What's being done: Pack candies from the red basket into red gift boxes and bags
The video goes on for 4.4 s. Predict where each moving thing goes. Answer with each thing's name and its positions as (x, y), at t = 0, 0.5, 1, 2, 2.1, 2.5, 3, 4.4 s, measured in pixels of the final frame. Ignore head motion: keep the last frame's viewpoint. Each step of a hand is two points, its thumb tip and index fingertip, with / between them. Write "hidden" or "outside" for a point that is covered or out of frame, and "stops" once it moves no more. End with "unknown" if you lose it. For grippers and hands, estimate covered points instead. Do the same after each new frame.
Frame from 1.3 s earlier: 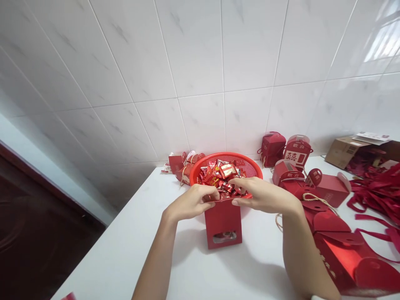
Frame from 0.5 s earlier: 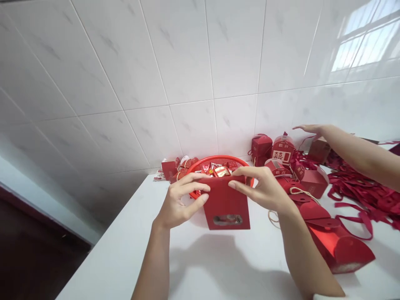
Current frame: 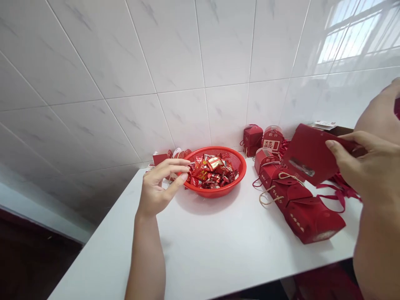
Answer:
red gift box with window: (314, 154) (309, 177) (307, 173) stops
red double-happiness gift box: (160, 159) (160, 159) (160, 159) (164, 157) (163, 157) (151, 160) (201, 189) (241, 218)
left hand: (186, 174)/(189, 173) (135, 163)/(133, 162) (159, 168)/(158, 166) (169, 164)/(170, 158) (168, 164)/(169, 160) (147, 161)/(149, 163) (191, 183)/(182, 195) (224, 242)/(224, 222)
right hand: (328, 141)/(333, 138) (316, 169)/(314, 170) (293, 173)/(294, 164) (217, 217)/(211, 218) (217, 216)/(211, 218) (217, 216)/(212, 218) (237, 182)/(232, 182) (251, 194)/(247, 195)

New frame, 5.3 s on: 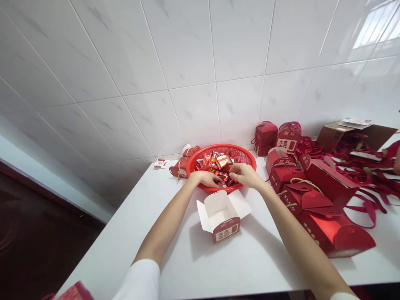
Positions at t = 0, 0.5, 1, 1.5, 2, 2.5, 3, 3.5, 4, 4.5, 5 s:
left hand: (219, 191)/(221, 183) (220, 192)/(222, 170) (218, 172)/(221, 154) (216, 173)/(223, 173) (225, 185)/(232, 171) (222, 156)/(224, 159) (220, 153)/(223, 154) (218, 171)/(220, 168) (215, 165)/(216, 166) (216, 177)/(218, 174) (217, 176)/(218, 173)
right hand: (231, 176)/(230, 177) (227, 187)/(222, 171) (224, 171)/(221, 160) (229, 160)/(230, 156) (231, 154)/(234, 153) (233, 152)/(235, 154) (234, 150)/(237, 151) stops

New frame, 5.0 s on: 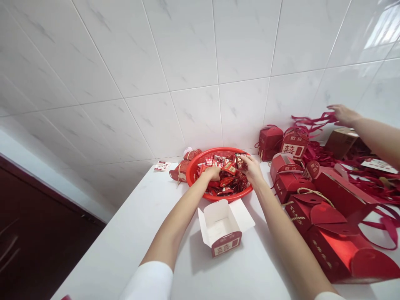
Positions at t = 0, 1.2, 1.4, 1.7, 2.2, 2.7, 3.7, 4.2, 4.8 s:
handful of red and gold candies: (241, 163) (237, 161) (233, 163) (228, 190) (217, 234) (217, 234) (217, 234) (217, 234) hidden
small bunch of red wrapped candies: (219, 173) (218, 181) (224, 235) (224, 235) (224, 235) (224, 235) (224, 235) (224, 235) hidden
red wrapped candy: hidden hidden hidden hidden hidden (212, 182) (218, 230) (218, 230) hidden
left hand: (218, 182)/(220, 178) (211, 182)/(218, 185) (206, 201)/(214, 203) (205, 208)/(204, 211) (202, 186)/(206, 188) (209, 189)/(211, 188) (213, 200)/(218, 197) (209, 238)/(212, 230) (212, 210)/(223, 211)
right hand: (239, 156)/(241, 156) (236, 155)/(237, 156) (230, 156)/(232, 157) (220, 186)/(226, 187) (221, 204)/(213, 203) (239, 183)/(232, 181) (243, 188)/(236, 184) (230, 229)/(229, 213) (224, 248)/(223, 231)

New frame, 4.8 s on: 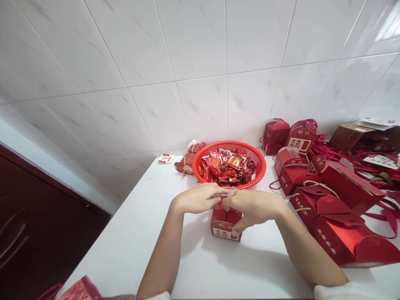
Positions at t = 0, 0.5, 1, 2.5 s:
red double-happiness gift box: (226, 223) (227, 221) (224, 230) (216, 230)
left hand: (222, 199)/(232, 200) (224, 200)/(230, 190) (223, 223)/(216, 211) unknown
right hand: (234, 234)/(232, 218) (236, 213)/(230, 211) (235, 223)/(233, 208) (216, 244)/(217, 210)

